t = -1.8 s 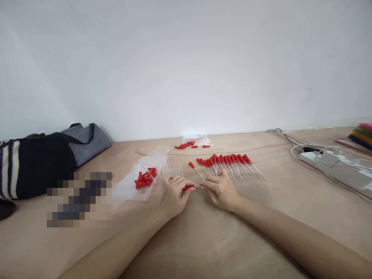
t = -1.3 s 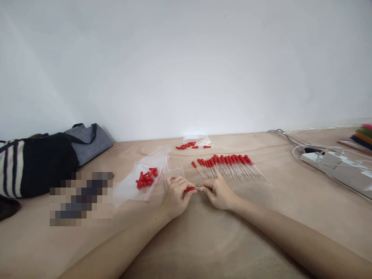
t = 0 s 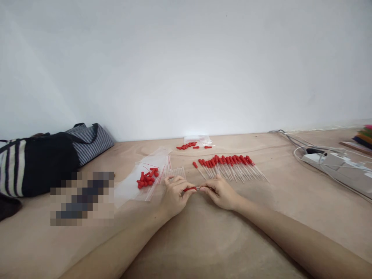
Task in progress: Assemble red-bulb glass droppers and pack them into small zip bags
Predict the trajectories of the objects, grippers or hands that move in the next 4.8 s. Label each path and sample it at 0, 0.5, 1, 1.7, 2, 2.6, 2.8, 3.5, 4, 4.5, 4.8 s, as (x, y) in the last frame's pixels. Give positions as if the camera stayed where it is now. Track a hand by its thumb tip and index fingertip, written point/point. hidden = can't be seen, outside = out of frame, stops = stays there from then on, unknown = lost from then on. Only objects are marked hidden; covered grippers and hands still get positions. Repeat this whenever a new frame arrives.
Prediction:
red rubber bulb: (190, 188) (195, 164) (196, 164) hidden hidden hidden hidden hidden hidden hidden hidden
glass dropper tube: (199, 188) (202, 172) hidden hidden hidden hidden hidden hidden hidden hidden hidden
red rubber bulb: hidden hidden hidden (156, 172) (167, 175) (193, 181) (192, 182) (189, 187) stops
glass dropper tube: hidden hidden hidden hidden (183, 174) (207, 177) (203, 181) (201, 188) stops
left hand: (195, 189)/(195, 192) (164, 171)/(165, 168) (151, 170)/(153, 170) (157, 173)/(157, 176) (157, 170)/(158, 174) (191, 185)/(192, 180) (192, 185)/(192, 181) (195, 188)/(196, 187) stops
right hand: (202, 189)/(199, 193) (205, 173)/(203, 174) (199, 171)/(203, 169) (182, 175)/(187, 176) (184, 173)/(187, 175) (217, 183)/(209, 180) (212, 186)/(205, 185) (207, 191)/(206, 196) (208, 190)/(205, 193) (207, 190)/(206, 194) (208, 189)/(205, 191)

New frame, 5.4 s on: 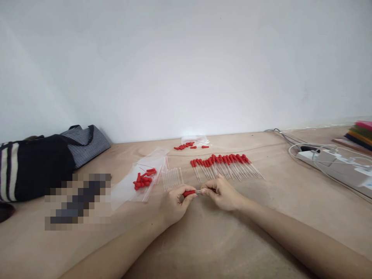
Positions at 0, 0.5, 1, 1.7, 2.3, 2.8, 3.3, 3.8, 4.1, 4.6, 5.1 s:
red rubber bulb: (189, 193) (191, 194) (192, 182) (195, 161) hidden hidden hidden hidden hidden hidden hidden
glass dropper tube: (199, 191) (200, 193) (203, 185) hidden hidden hidden hidden hidden hidden hidden hidden
red rubber bulb: hidden hidden hidden (146, 180) (144, 178) (186, 181) (189, 185) (187, 187) (187, 190) (187, 193) (186, 185)
glass dropper tube: hidden hidden hidden hidden (180, 172) (208, 174) (200, 185) (198, 189) stops
left hand: (195, 195)/(197, 194) (197, 196)/(199, 196) (186, 184)/(185, 171) (152, 185)/(152, 182) (149, 178)/(149, 182) (187, 182)/(184, 179) (194, 188)/(190, 184) (196, 190)/(194, 188) (196, 193)/(195, 190) (195, 195)/(196, 192) (186, 188)/(186, 176)
right hand: (202, 190)/(205, 199) (201, 192)/(204, 201) (208, 188)/(201, 188) (194, 168)/(197, 166) (180, 173)/(183, 174) (216, 179)/(209, 176) (208, 189)/(203, 191) (205, 191)/(200, 193) (210, 191)/(199, 191) (201, 190)/(201, 197) (204, 189)/(201, 192)

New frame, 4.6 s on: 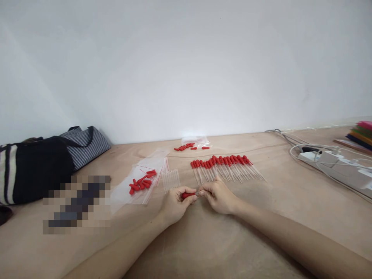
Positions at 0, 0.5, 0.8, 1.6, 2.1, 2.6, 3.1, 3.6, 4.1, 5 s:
red rubber bulb: (188, 195) (187, 188) (191, 165) (189, 164) (189, 164) (189, 164) (189, 164) (189, 164) (189, 164) hidden
glass dropper tube: (198, 193) (199, 190) (196, 174) (194, 175) (192, 176) (192, 176) (192, 176) (192, 176) (192, 176) hidden
red rubber bulb: hidden hidden hidden (144, 182) (170, 178) (187, 187) (188, 189) (188, 193) (188, 195) (186, 166)
glass dropper tube: hidden hidden hidden hidden (199, 173) (199, 187) (198, 191) (199, 192) (198, 194) (195, 173)
left hand: (196, 197)/(197, 194) (187, 190)/(187, 177) (154, 181)/(153, 179) (146, 186)/(149, 185) (167, 178)/(167, 177) (193, 190)/(188, 188) (196, 192)/(194, 189) (196, 195)/(195, 192) (195, 197)/(195, 194) (165, 174)/(165, 171)
right hand: (202, 191)/(202, 200) (205, 191)/(202, 194) (197, 175)/(195, 169) (177, 178)/(179, 177) (196, 175)/(196, 177) (206, 191)/(204, 193) (205, 193)/(201, 196) (206, 192)/(201, 195) (203, 193)/(200, 198) (200, 179)/(199, 184)

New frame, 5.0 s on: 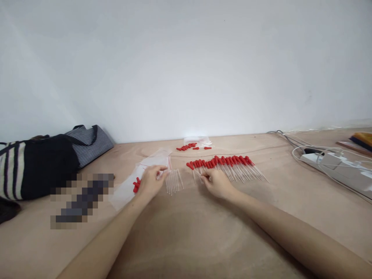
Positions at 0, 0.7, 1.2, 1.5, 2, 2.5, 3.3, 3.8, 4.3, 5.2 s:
red rubber bulb: (189, 165) (181, 167) (184, 165) stops
glass dropper tube: (198, 173) (185, 175) (188, 174) stops
red rubber bulb: hidden (151, 173) (163, 167) (170, 174) (193, 188) (191, 187) (192, 190) (189, 195) stops
glass dropper tube: hidden hidden (175, 174) (196, 165) (204, 188) (203, 190) (202, 191) (201, 193) (203, 192) (200, 194)
left hand: (168, 174)/(168, 171) (156, 172)/(154, 176) (162, 170)/(165, 166) (175, 177)/(173, 175) (195, 192)/(190, 189) (194, 188)/(190, 186) (199, 191)/(197, 189) (198, 196)/(198, 193) (197, 198)/(197, 191) (193, 192)/(194, 191)
right hand: (203, 178)/(202, 183) (185, 173)/(187, 172) (180, 173)/(182, 174) (197, 168)/(198, 173) (212, 192)/(206, 192) (209, 193)/(205, 193) (208, 193)/(203, 195) (211, 194)/(205, 199) (207, 193)/(203, 196) (206, 195)/(201, 197)

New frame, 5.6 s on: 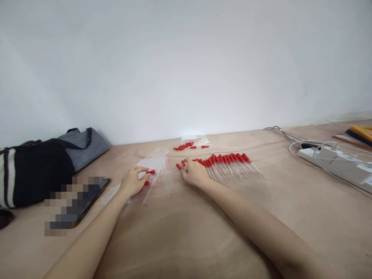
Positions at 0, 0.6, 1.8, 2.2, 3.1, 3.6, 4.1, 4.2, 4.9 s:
red rubber bulb: (151, 172) (152, 170) (187, 188) (186, 192) (183, 197) (186, 193) (186, 194) (186, 192) (205, 162)
glass dropper tube: hidden (176, 176) (198, 187) (198, 192) (196, 195) (197, 192) (197, 193) (197, 191) hidden
left hand: (149, 173)/(150, 172) (153, 170)/(154, 169) (192, 190)/(191, 188) (193, 195)/(191, 190) (195, 200)/(192, 197) (195, 199)/(192, 190) (195, 196)/(192, 194) (194, 195)/(191, 193) (148, 176)/(149, 177)
right hand: (185, 169)/(186, 164) (178, 176)/(182, 176) (207, 192)/(200, 192) (205, 193)/(200, 195) (201, 196)/(198, 202) (203, 192)/(200, 197) (202, 192)/(199, 197) (202, 192)/(199, 196) (204, 168)/(203, 164)

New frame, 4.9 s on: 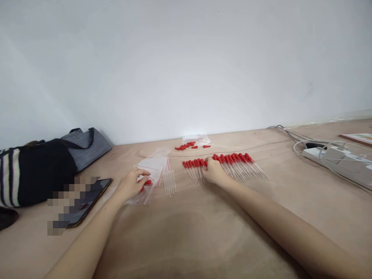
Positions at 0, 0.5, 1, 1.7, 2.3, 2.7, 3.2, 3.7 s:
red rubber bulb: hidden (143, 182) (157, 173) (191, 191) (189, 195) (192, 200) (191, 195) (190, 195)
glass dropper tube: hidden (174, 179) (177, 172) (202, 187) (203, 193) stops
left hand: (150, 176)/(150, 176) (152, 182)/(151, 183) (162, 174)/(158, 170) (196, 192)/(196, 190) (198, 196)/(198, 193) (198, 201)/(201, 197) (197, 202)/(199, 192) (196, 199)/(197, 197)
right hand: (206, 168)/(205, 164) (177, 180)/(179, 178) (178, 175)/(180, 179) (213, 191)/(210, 193) (212, 195)/(207, 197) (212, 196)/(209, 200) (207, 195)/(209, 203) (207, 195)/(206, 202)

